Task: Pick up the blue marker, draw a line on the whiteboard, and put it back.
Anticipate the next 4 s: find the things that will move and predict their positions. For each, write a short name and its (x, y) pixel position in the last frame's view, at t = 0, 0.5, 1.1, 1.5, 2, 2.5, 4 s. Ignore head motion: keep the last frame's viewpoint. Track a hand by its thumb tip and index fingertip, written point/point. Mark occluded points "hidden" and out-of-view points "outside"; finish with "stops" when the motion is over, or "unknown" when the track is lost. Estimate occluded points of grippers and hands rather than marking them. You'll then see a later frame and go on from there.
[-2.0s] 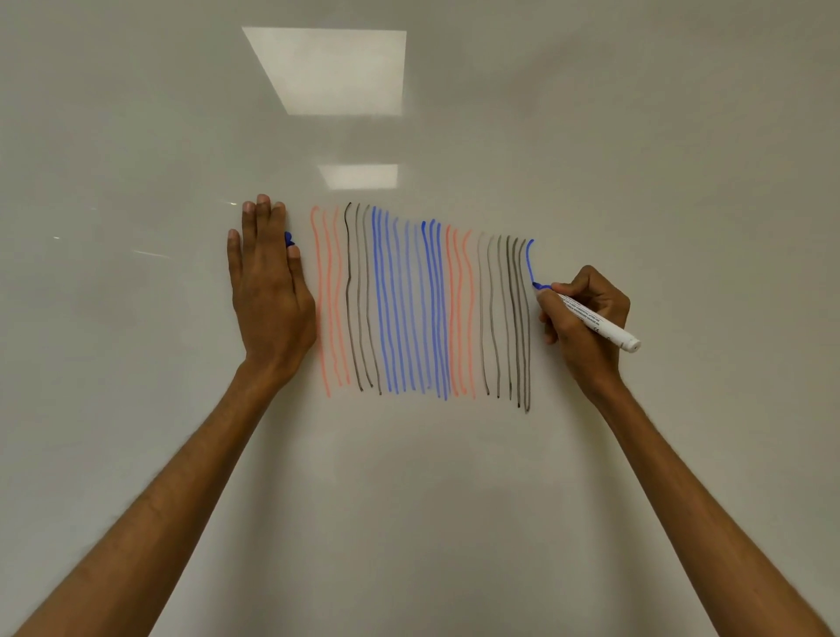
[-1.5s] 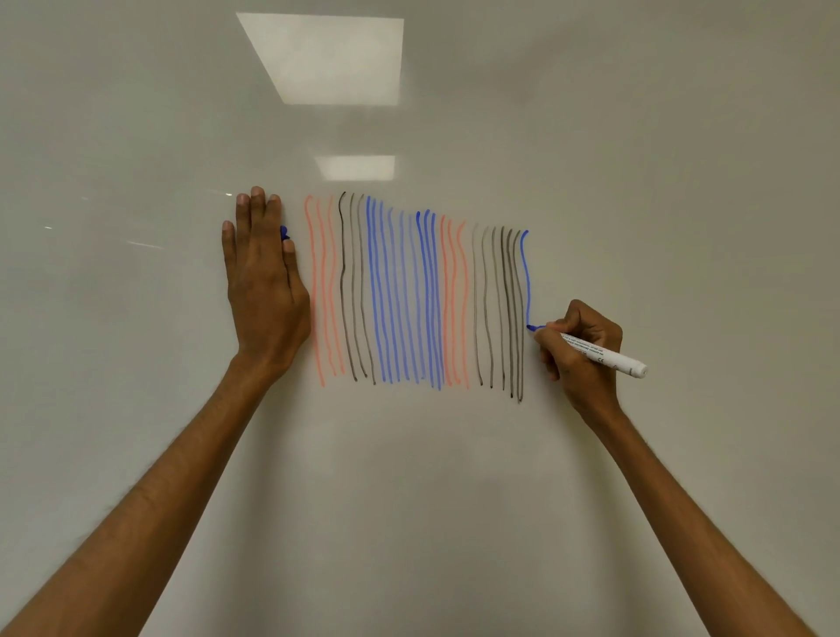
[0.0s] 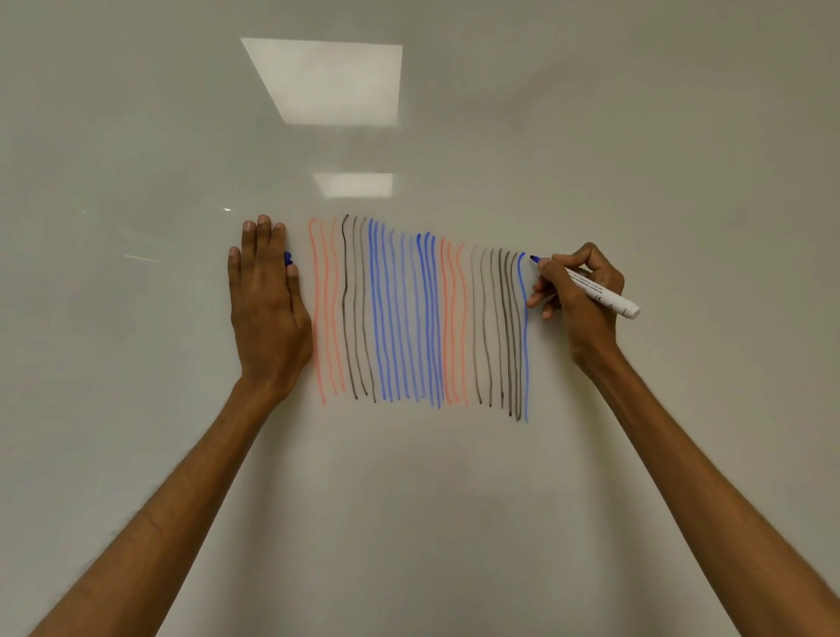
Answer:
blue whiteboard marker: (587, 286) (581, 300) (593, 356) (598, 391) (596, 415) (605, 385) (606, 286)
right hand: (542, 261)/(556, 273) (538, 277)/(550, 289) (545, 333)/(567, 349) (548, 371)/(574, 389) (545, 407)/(566, 422) (553, 370)/(573, 385) (560, 260)/(571, 273)

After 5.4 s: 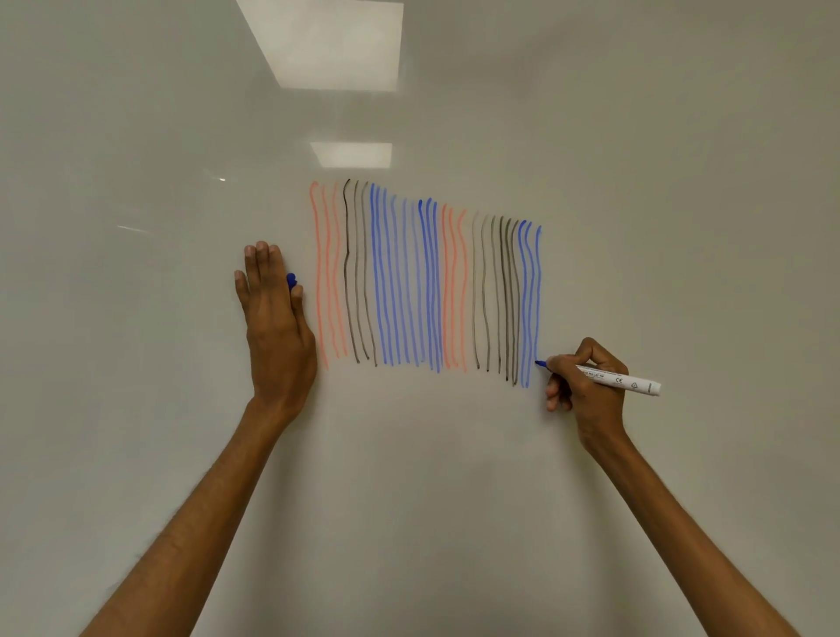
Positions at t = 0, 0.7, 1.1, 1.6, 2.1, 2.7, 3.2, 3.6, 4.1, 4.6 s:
blue whiteboard marker: (600, 376) (575, 441) (511, 587) outside outside outside outside outside stops
blue marker cap: (291, 280) (315, 467) (384, 628) outside outside outside outside outside stops
left hand: (286, 288)/(259, 252) (318, 472)/(327, 456) outside/(389, 630) outside outside outside outside outside outside outside
right hand: (551, 360)/(569, 377) (527, 429)/(530, 426) (465, 596)/(459, 584) outside outside outside outside outside outside outside

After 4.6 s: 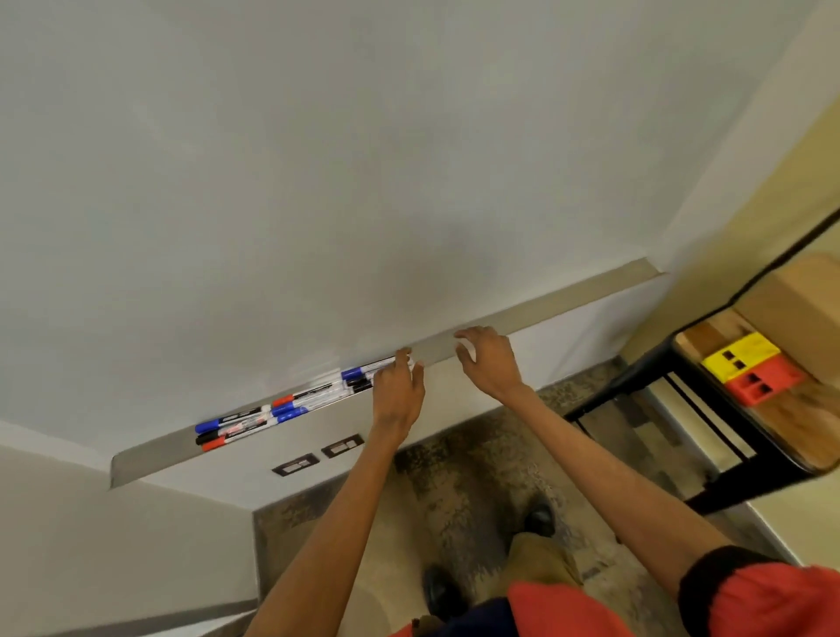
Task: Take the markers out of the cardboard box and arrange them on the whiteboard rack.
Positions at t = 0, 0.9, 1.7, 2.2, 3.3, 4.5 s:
cardboard box: (803, 313) (803, 313) (815, 325) (833, 311) (832, 315) outside
left hand: (420, 361)/(412, 350) (674, 333)/(658, 353) (827, 293)/(794, 267) (827, 246)/(827, 255) (833, 276)/(818, 261) (825, 236)/(815, 218)
right hand: (460, 345)/(458, 336) (718, 334)/(712, 329) outside outside outside outside

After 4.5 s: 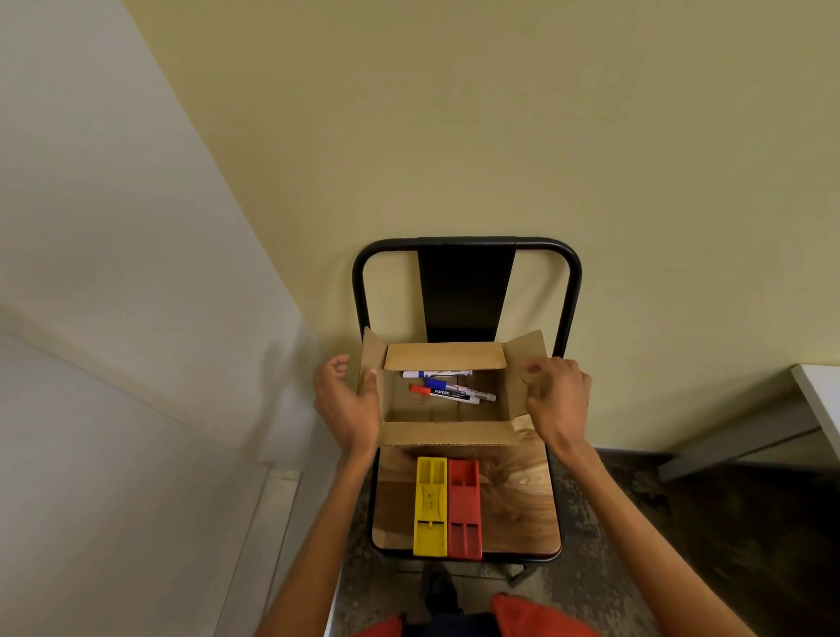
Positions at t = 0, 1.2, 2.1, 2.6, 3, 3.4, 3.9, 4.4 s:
red-capped marker: (445, 394) (440, 408) (421, 392) (395, 382) (331, 494) outside outside outside
bunch of blue and white markers: (449, 382) (460, 390) (449, 379) (446, 395) (410, 474) outside outside outside
left hand: (373, 370)/(350, 361) (437, 409)/(439, 399) (413, 394)/(415, 401) (383, 388)/(388, 375) (324, 517)/(323, 506) outside outside outside
right hand: (535, 390)/(524, 367) (468, 391)/(463, 377) (455, 378)/(456, 372) (450, 395)/(444, 386) (415, 467)/(403, 451) outside outside outside

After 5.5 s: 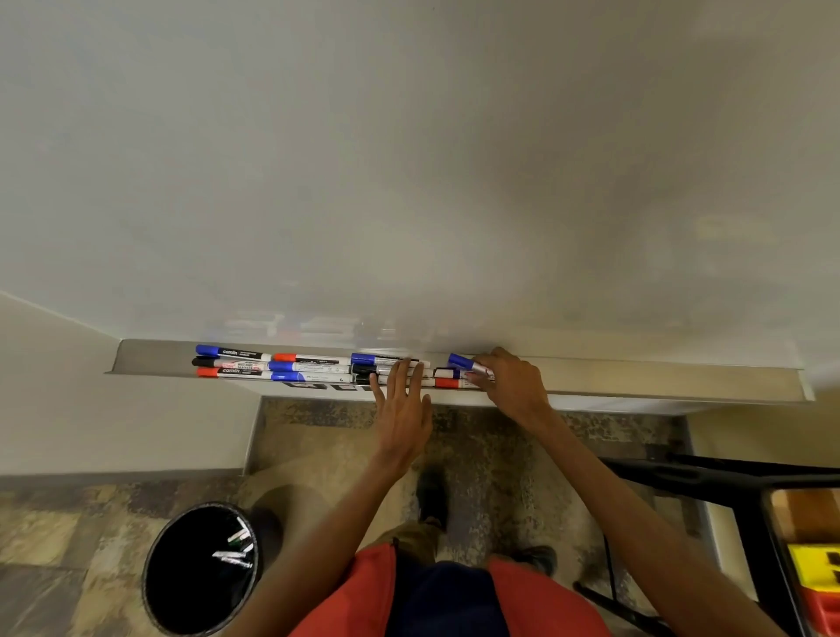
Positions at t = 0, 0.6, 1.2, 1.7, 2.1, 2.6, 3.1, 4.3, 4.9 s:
yellow whiteboard eraser: (818, 566) (818, 566) (818, 566) (818, 566) (818, 566) (837, 557) (833, 513) (561, 373) (558, 373)
left hand: (428, 400)/(421, 367) (429, 403)/(419, 368) (463, 384)/(458, 360) (634, 449)/(635, 433) (804, 564)/(796, 534) (838, 596)/(831, 546) (827, 542)/(829, 504) (539, 397)/(545, 391) (547, 402)/(547, 384)
right hand: (470, 373)/(475, 361) (458, 384)/(457, 363) (502, 383)/(497, 365) (691, 456)/(691, 438) outside outside (836, 528)/outside (575, 393)/(588, 368) (590, 402)/(601, 373)

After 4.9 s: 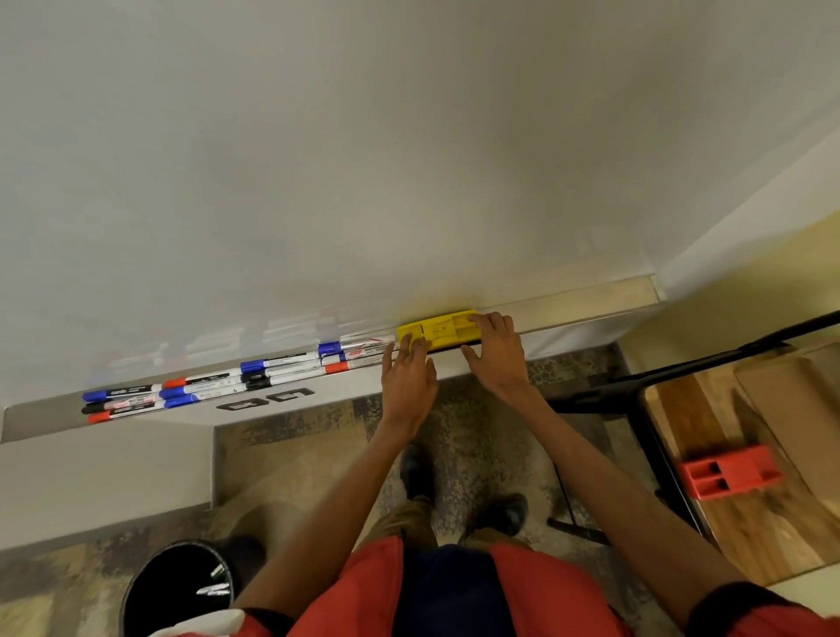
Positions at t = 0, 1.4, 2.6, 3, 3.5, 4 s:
red whiteboard eraser: (730, 472) (721, 475) (314, 439) (131, 474) (37, 436) (0, 419)
left hand: (427, 360)/(425, 344) (700, 504)/(696, 466) (300, 461)/(280, 429) (117, 502)/(89, 474) (2, 458)/outside outside
right hand: (466, 350)/(471, 321) (730, 500)/(748, 465) (312, 458)/(328, 427) (135, 498)/(150, 457) (79, 446)/(58, 418) (52, 437)/(31, 410)

